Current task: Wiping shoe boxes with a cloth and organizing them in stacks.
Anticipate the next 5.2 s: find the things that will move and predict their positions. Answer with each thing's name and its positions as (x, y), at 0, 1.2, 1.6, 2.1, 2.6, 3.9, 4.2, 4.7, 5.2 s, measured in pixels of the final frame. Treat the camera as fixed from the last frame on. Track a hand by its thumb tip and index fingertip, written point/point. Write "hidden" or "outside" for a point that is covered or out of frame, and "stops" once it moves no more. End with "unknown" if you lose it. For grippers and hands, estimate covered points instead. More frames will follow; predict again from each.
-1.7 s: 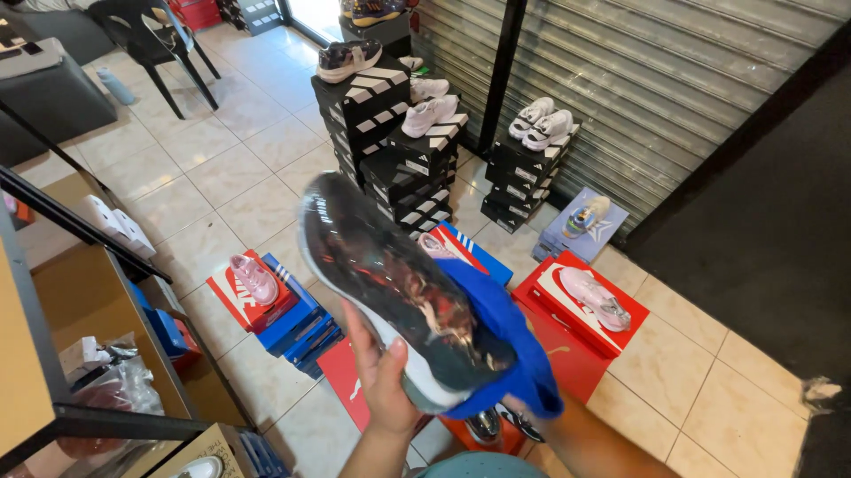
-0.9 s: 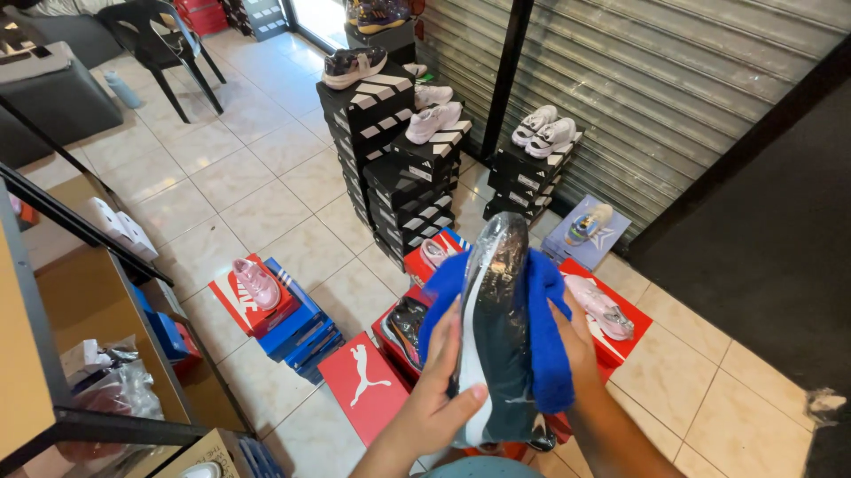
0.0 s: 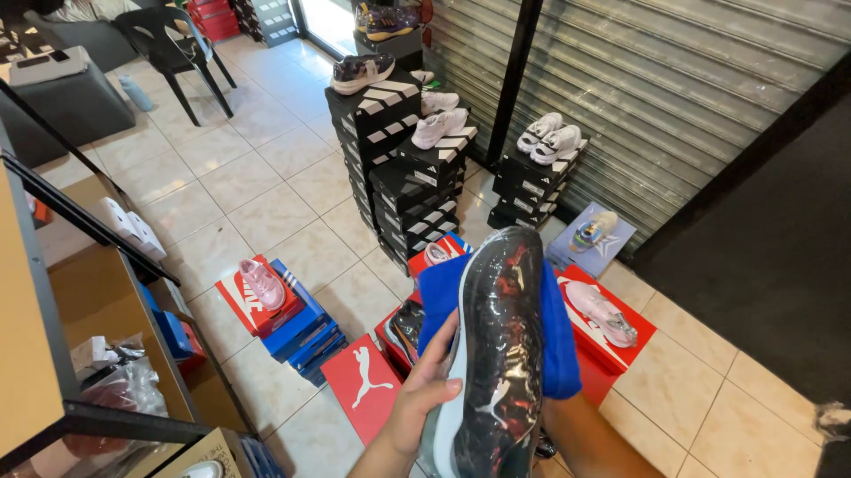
black plastic-wrapped sneaker: (495, 352) (464, 349) (446, 383) (418, 351) (413, 322) outside outside outside outside
blue cloth: (556, 332) (501, 297) (489, 312) (448, 313) (441, 302) (471, 417) outside outside outside
left hand: (459, 393)/(469, 315) (446, 352)/(448, 300) (430, 372)/(453, 333) (404, 339)/(428, 310) (409, 309)/(429, 291) outside/(444, 461) outside outside outside
right hand: (530, 314)/(539, 266) (494, 342)/(492, 291) (489, 330)/(500, 280) (444, 333)/(462, 279) (431, 328)/(457, 281) (493, 441)/(468, 418) (427, 476)/(407, 457) outside outside

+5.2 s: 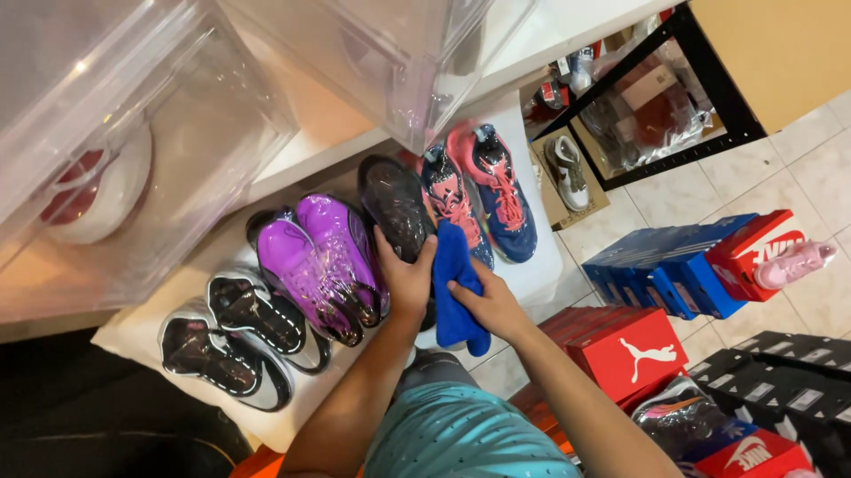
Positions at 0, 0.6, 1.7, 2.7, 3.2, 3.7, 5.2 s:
black plastic-wrapped sneaker: (396, 219) (394, 198) (514, 251) hidden hidden hidden hidden
blue cloth: (456, 289) (458, 254) (633, 407) (585, 398) (567, 367) outside outside
red Puma shoe box with white logo: (638, 355) (638, 355) (638, 355) (648, 367) (613, 347) outside outside
left hand: (438, 240)/(378, 226) (426, 224)/(377, 206) (625, 374)/(638, 356) (672, 360)/(690, 345) (656, 347)/(660, 327) outside outside
right hand: (448, 290)/(452, 260) (455, 257)/(463, 229) (646, 417)/(649, 406) (612, 401)/(594, 409) (594, 375)/(567, 375) outside outside

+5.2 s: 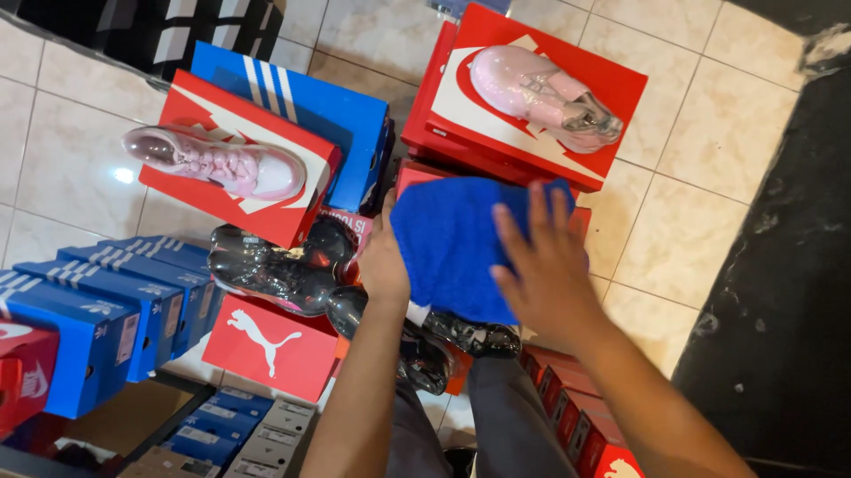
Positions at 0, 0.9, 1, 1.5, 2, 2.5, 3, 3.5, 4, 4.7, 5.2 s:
blue cloth: (465, 246) (467, 224) (523, 232) (474, 223) (481, 232) (493, 238) (538, 251) (538, 248) (504, 259) (482, 257) (502, 271)
red Puma shoe box with white logo: (419, 179) (497, 276) (466, 248) (498, 268) (571, 246) (407, 187) (459, 245) (457, 244) (461, 214) (439, 193) (450, 226)
left hand: (410, 229)/(390, 194) (408, 217)/(396, 200) (410, 215)/(398, 201) (405, 217)/(394, 202) (391, 212)/(369, 188) (392, 212)/(393, 193) (435, 215)/(399, 198) (432, 215)/(399, 200) (430, 205)/(402, 183) (472, 267)/(436, 241) (474, 293)/(448, 286)
right hand: (492, 275)/(497, 217) (453, 218)/(449, 179) (502, 225)/(500, 191) (467, 219)/(460, 183) (430, 259)/(419, 212) (444, 244)/(445, 194) (546, 240)/(563, 222) (543, 243)/(563, 221) (470, 293)/(490, 243) (492, 179)/(487, 170) (494, 173)/(480, 169)

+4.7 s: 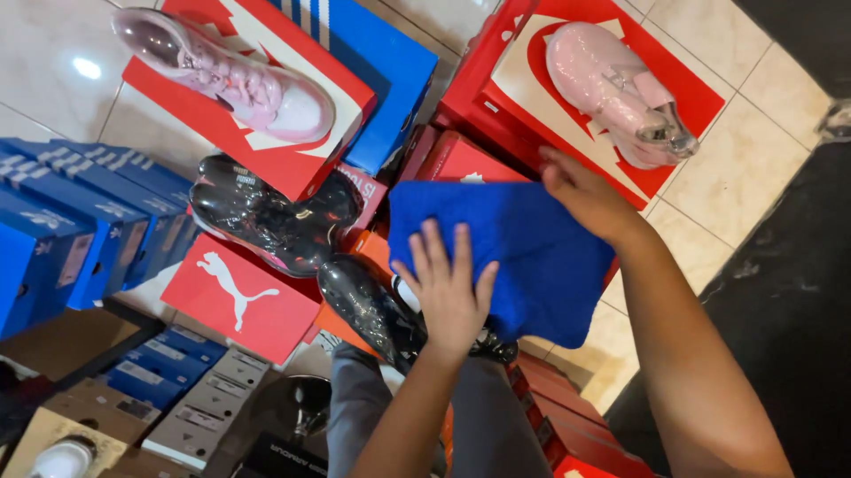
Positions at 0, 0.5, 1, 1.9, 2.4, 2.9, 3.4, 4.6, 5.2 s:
blue cloth: (512, 255) (524, 271) (467, 234) (489, 223) (537, 229) (498, 239) (594, 301) (642, 149) (625, 145)
red Puma shoe box with white logo: (479, 173) (487, 213) (538, 215) (554, 303) (480, 203) (568, 249) (511, 243) (548, 168) (551, 172)
left hand: (496, 263)/(466, 226) (490, 290)/(459, 275) (447, 239)/(416, 251) (512, 210)/(523, 168) (440, 212)/(405, 180) (417, 218)/(411, 204) (420, 233)/(412, 211) (496, 56)/(506, 89) (497, 57)/(498, 103)
right hand: (547, 171)/(535, 159) (559, 166)/(530, 157) (554, 177)/(530, 169) (567, 193)/(552, 171) (509, 272)/(524, 217) (466, 273)/(454, 241) (629, 306)/(638, 284) (602, 151)/(640, 117) (591, 131)/(628, 103)

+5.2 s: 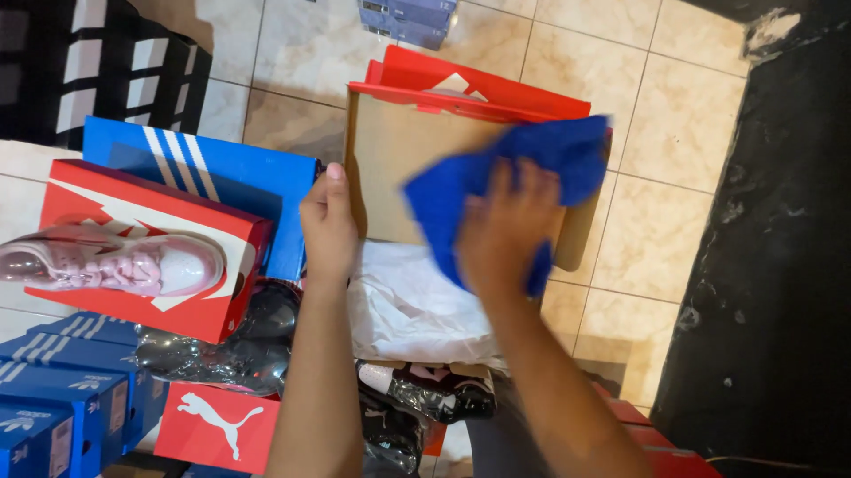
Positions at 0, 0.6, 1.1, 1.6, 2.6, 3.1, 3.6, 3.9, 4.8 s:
blue cloth: (499, 193) (497, 197) (506, 197) (509, 189) (556, 395) (515, 360) (752, 429) (742, 397) (576, 366)
red Puma shoe box with white logo: (432, 246) (424, 240) (418, 239) (425, 235) (429, 310) (422, 303) (600, 364) (671, 341) (549, 340)
left hand: (336, 169)/(358, 204) (329, 174)/(353, 196) (334, 177)/(357, 192) (335, 173)/(363, 189) (338, 313)/(319, 278) (349, 313)/(344, 279) (505, 406)/(484, 356) (618, 333)/(591, 323) (524, 331)/(511, 326)
right hand: (463, 190)/(484, 156) (458, 194)/(474, 164) (472, 199)/(493, 169) (480, 195)/(494, 168) (568, 356)/(554, 308) (524, 313)/(520, 292) (751, 382)/(729, 343) (743, 361)/(743, 338) (584, 346)/(591, 343)

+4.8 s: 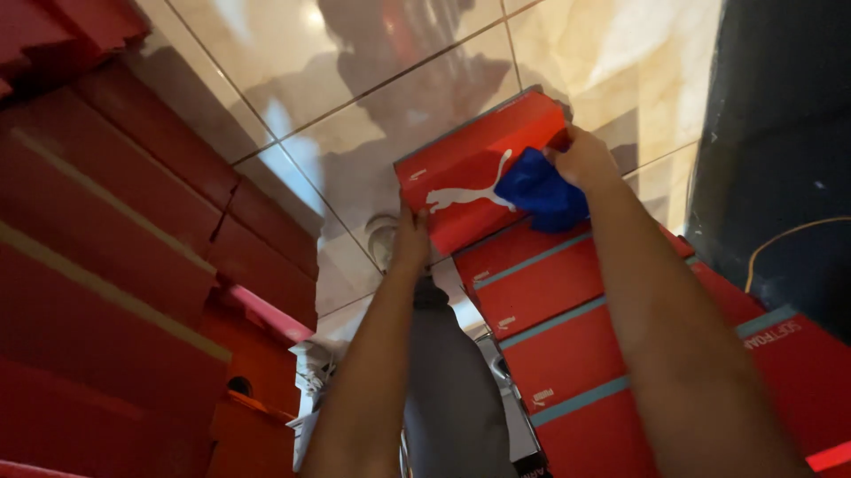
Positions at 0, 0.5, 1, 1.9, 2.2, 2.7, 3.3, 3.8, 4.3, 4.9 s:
blue cloth: (543, 190) (547, 194) (671, 248) outside outside outside outside outside hidden hidden
red Puma shoe box with white logo: (479, 179) (485, 180) (491, 219) stops
left hand: (424, 202)/(411, 195) (431, 213)/(408, 194) (401, 307)/(393, 272) outside outside outside outside unknown
right hand: (542, 152)/(558, 130) (554, 153)/(581, 128) (745, 160)/(682, 134) outside outside outside outside unknown

